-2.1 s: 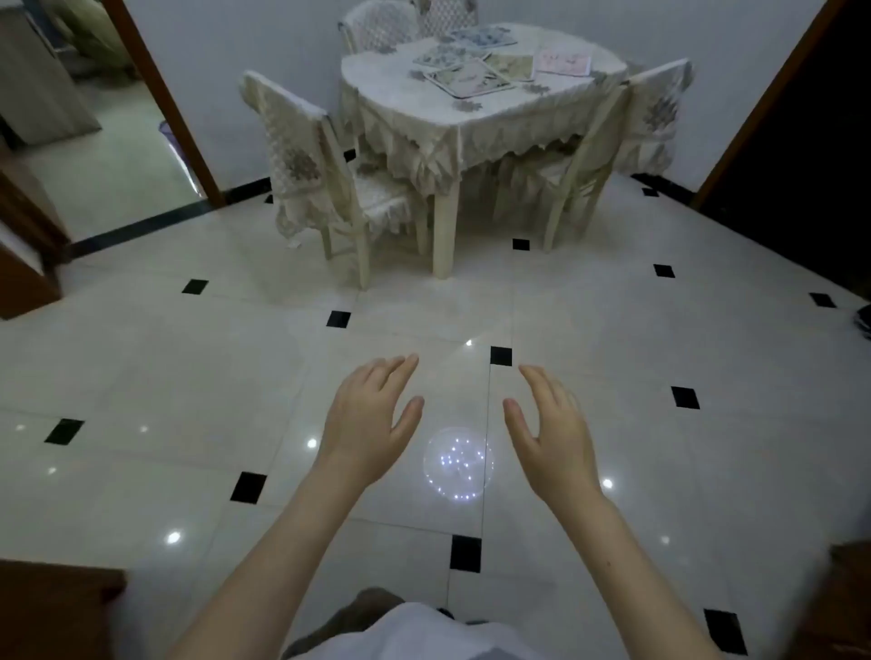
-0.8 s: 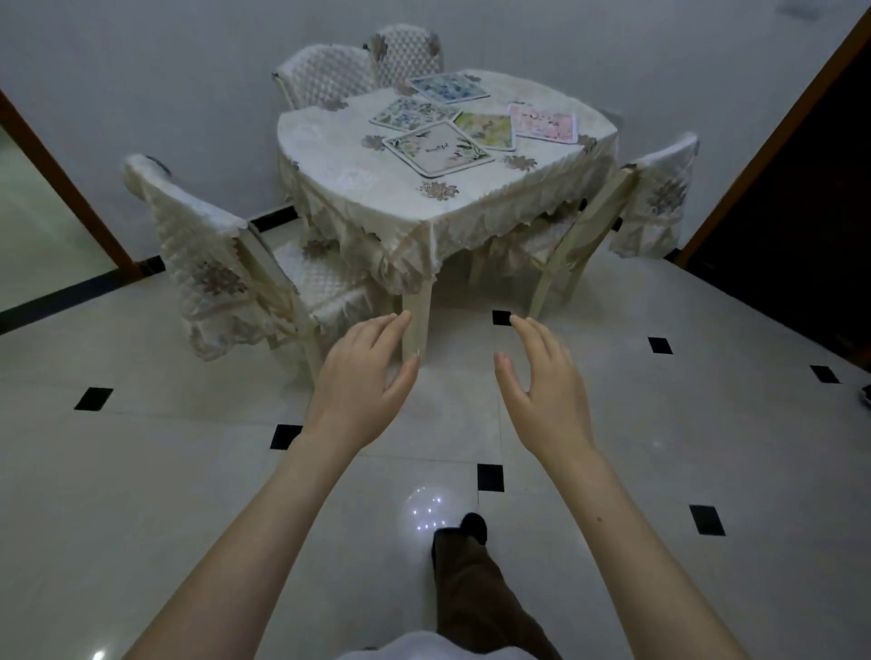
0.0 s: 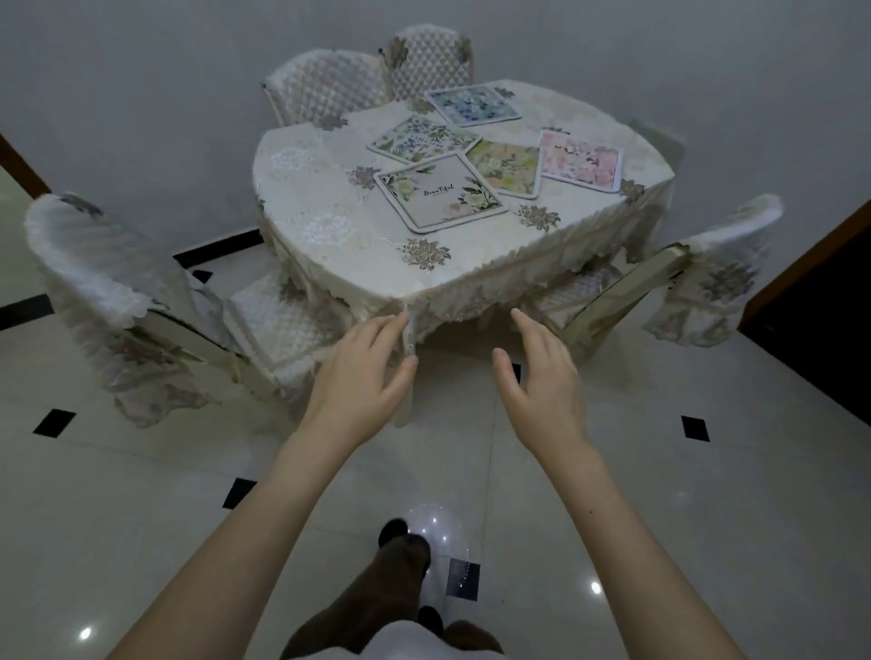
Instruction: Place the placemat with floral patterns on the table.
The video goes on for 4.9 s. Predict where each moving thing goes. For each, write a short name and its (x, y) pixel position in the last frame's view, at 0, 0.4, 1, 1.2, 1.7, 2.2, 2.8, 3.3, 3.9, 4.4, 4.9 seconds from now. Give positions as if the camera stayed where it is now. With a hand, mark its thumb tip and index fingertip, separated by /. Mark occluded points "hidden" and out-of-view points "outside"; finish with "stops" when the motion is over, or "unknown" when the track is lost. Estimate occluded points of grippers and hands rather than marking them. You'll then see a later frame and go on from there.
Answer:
white placemat with corner flowers and script lettering: (438, 191) (438, 191) (438, 191) (438, 191) (438, 191) (439, 191) (442, 204) (450, 223) (450, 229) (443, 227) (443, 227)
left hand: (410, 355)/(406, 314) (412, 242)/(407, 216) (414, 157)/(408, 140) (425, 149)/(415, 137) (423, 156)/(404, 152) (415, 212)/(401, 217) (419, 227)/(414, 230) (431, 253)/(430, 248) (433, 256)/(425, 257) (447, 193)/(439, 195) (503, 145)/(494, 134)
right hand: (500, 349)/(516, 311) (474, 240)/(487, 215) (472, 151)/(478, 135) (473, 143)/(474, 132) (471, 136)/(467, 119) (482, 182)/(486, 178) (495, 197)/(497, 195) (505, 211)/(505, 211) (509, 215)/(508, 216) (500, 172)/(499, 175) (540, 142)/(541, 136)

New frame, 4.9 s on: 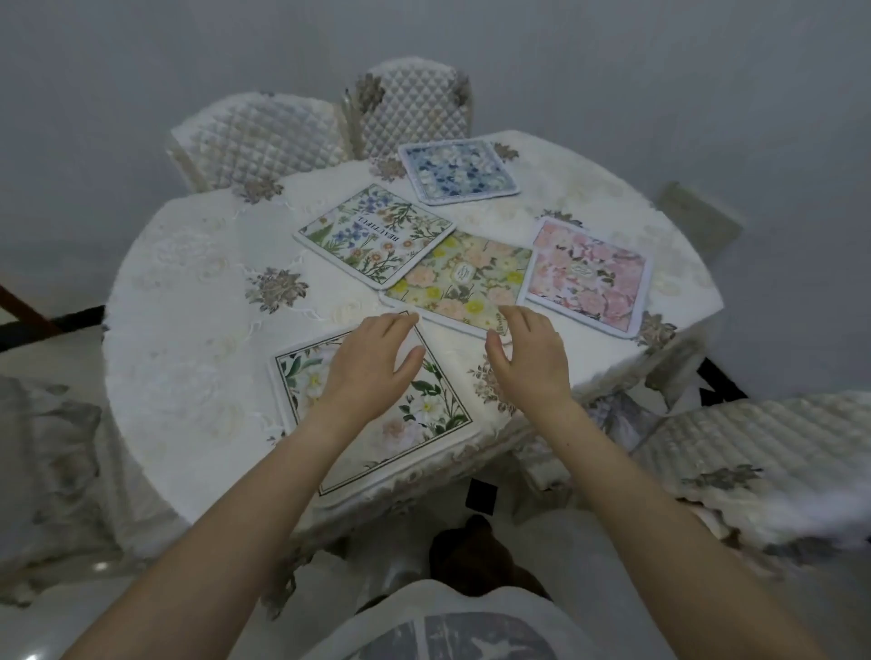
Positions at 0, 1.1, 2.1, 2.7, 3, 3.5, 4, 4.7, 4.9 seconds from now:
pink floral placemat: (587, 275) (587, 275) (583, 271) (612, 244) (634, 232) (595, 276) (587, 287) (594, 297) (595, 296)
left hand: (419, 344)/(413, 313) (553, 279)/(540, 267) (560, 307)/(562, 288) (573, 268)/(572, 259) (572, 249)/(553, 254) (577, 317)/(569, 311) (543, 299)/(543, 302) (549, 307)/(550, 312) (549, 308)/(552, 313)
right hand: (492, 332)/(501, 311) (611, 271)/(611, 264) (633, 287)/(641, 288) (666, 259)/(670, 245) (697, 250)/(699, 237) (654, 268)/(650, 257) (640, 276)/(641, 264) (649, 287)/(651, 278) (650, 286)/(651, 277)

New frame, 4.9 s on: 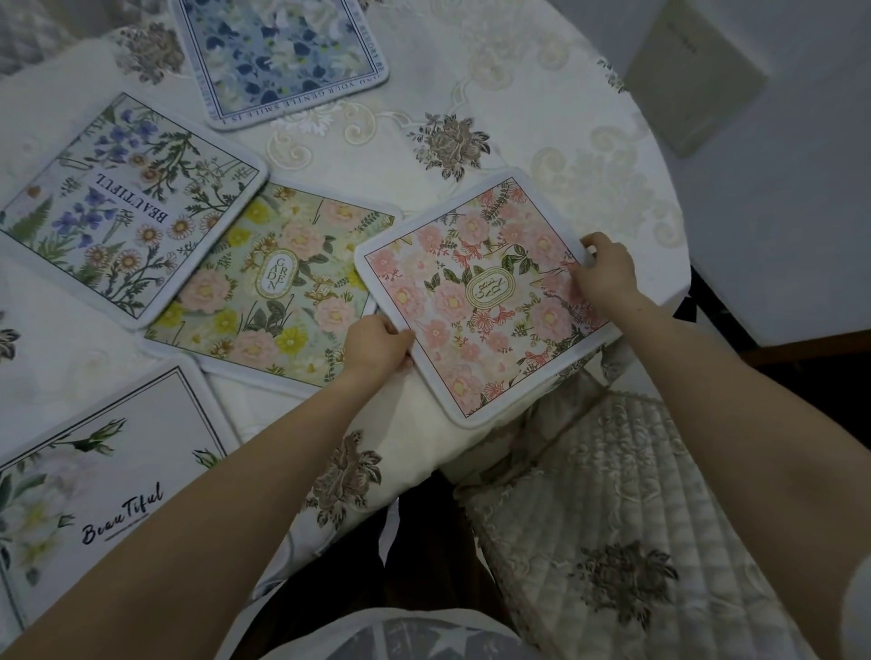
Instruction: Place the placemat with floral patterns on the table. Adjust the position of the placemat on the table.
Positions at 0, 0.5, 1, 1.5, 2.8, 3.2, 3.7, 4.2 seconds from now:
left hand: (407, 333)/(402, 353) (404, 331)/(401, 364) (379, 302)/(368, 326) (151, 292)/(144, 282) outside outside outside (24, 200)/(2, 195)
right hand: (577, 266)/(583, 244) (577, 264)/(581, 251) (498, 237)/(502, 210) (254, 228)/(246, 192) outside outside (91, 232)/(152, 206) (167, 246)/(194, 242)

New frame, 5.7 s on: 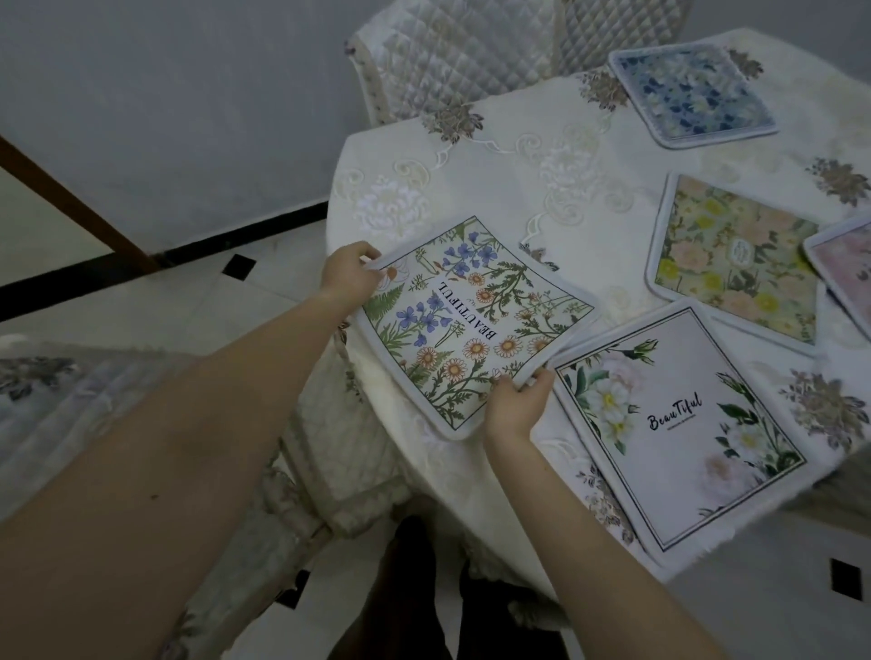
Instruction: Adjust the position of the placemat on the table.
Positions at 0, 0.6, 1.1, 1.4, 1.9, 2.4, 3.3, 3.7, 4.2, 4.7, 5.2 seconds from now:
green and yellow floral placemat: (740, 254) (740, 254) (740, 254) (740, 254) (740, 254) (740, 254) (740, 254) (741, 253) (720, 225) (622, 207) (633, 208)
left hand: (377, 272)/(380, 262) (369, 292)/(361, 279) (369, 317)/(352, 303) (393, 330)/(388, 297) (436, 357)/(425, 318) (577, 291)/(564, 270) (705, 258)/(673, 238) (679, 262)/(659, 255) (659, 226)/(659, 219) (574, 241)/(564, 237) (593, 253)/(570, 236)
right hand: (510, 382)/(523, 367) (474, 392)/(490, 392) (497, 402)/(495, 405) (501, 391)/(516, 409) (469, 386)/(491, 355) (636, 327)/(656, 304) (795, 295)/(808, 286) (784, 304)/(812, 294) (787, 286)/(784, 265) (703, 240)/(710, 211) (713, 244)/(711, 224)

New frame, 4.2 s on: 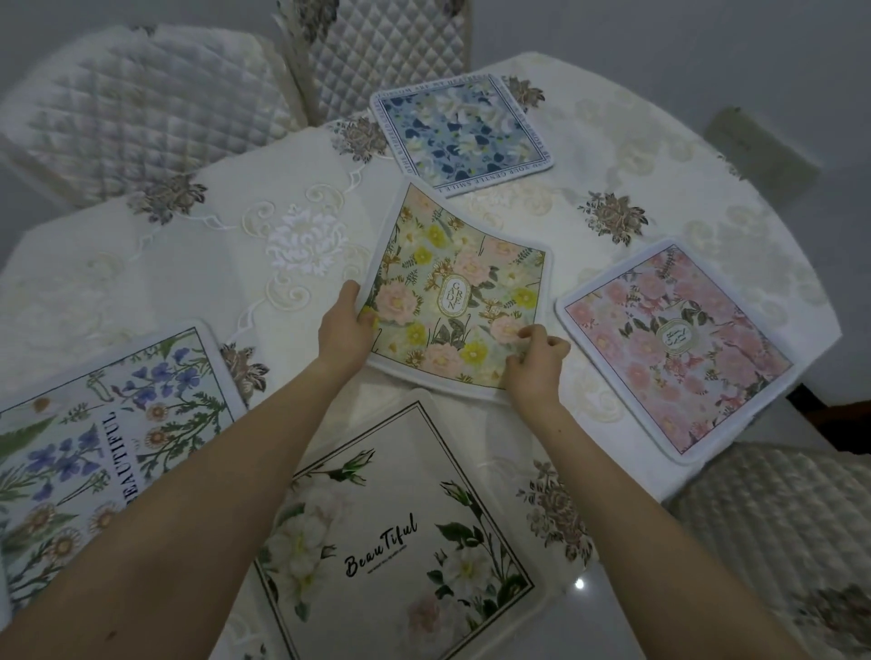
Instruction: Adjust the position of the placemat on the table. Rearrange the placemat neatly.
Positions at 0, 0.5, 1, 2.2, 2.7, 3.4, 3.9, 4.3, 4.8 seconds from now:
white placemat with corner flowers and script lettering: (382, 548) (382, 548) (382, 548) (417, 540) (459, 508) (457, 501) stops
green and yellow floral placemat: (455, 295) (349, 285) stops
left hand: (365, 313)/(364, 304) (273, 340)/(267, 334) (278, 359)/(254, 339) (321, 624)/(301, 615) (375, 585)/(350, 574) (336, 570)/(305, 548) outside outside unknown
right hand: (523, 363)/(521, 336) (433, 316)/(440, 280) (430, 325)/(434, 299) (521, 492)/(524, 482) (556, 462)/(557, 452) (496, 453)/(492, 426) outside/(272, 592) outside unknown

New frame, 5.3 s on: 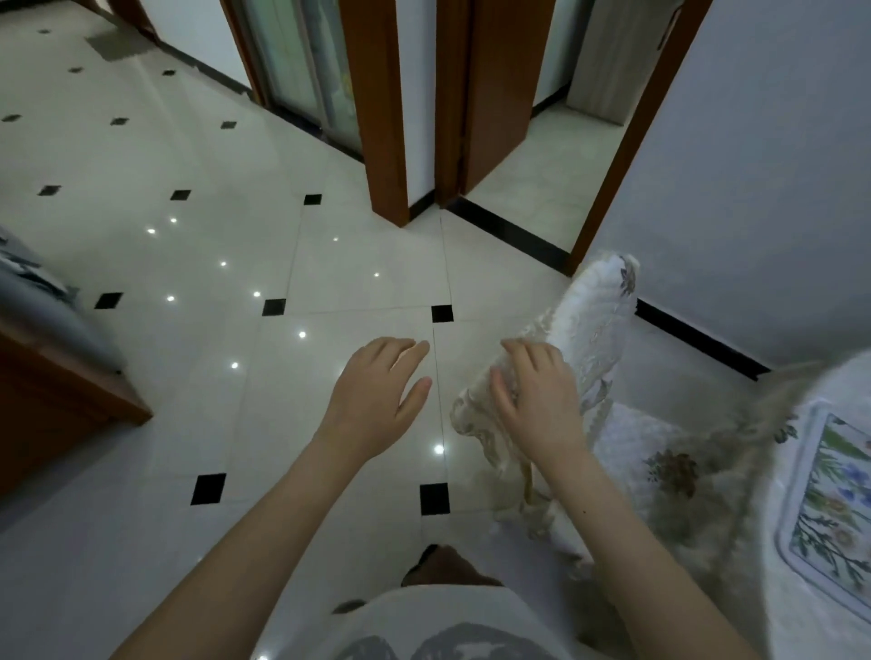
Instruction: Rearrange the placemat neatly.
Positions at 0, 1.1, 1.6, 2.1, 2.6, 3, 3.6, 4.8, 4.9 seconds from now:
left hand: (424, 377)/(420, 348) (521, 160)/(538, 159) (656, 128)/(677, 128) (744, 126)/(763, 133) (853, 170)/outside outside outside outside outside
right hand: (497, 370)/(505, 348) (559, 186)/(578, 190) (678, 151)/(699, 160) (742, 162)/(766, 173) (839, 206)/(857, 226) outside outside outside outside

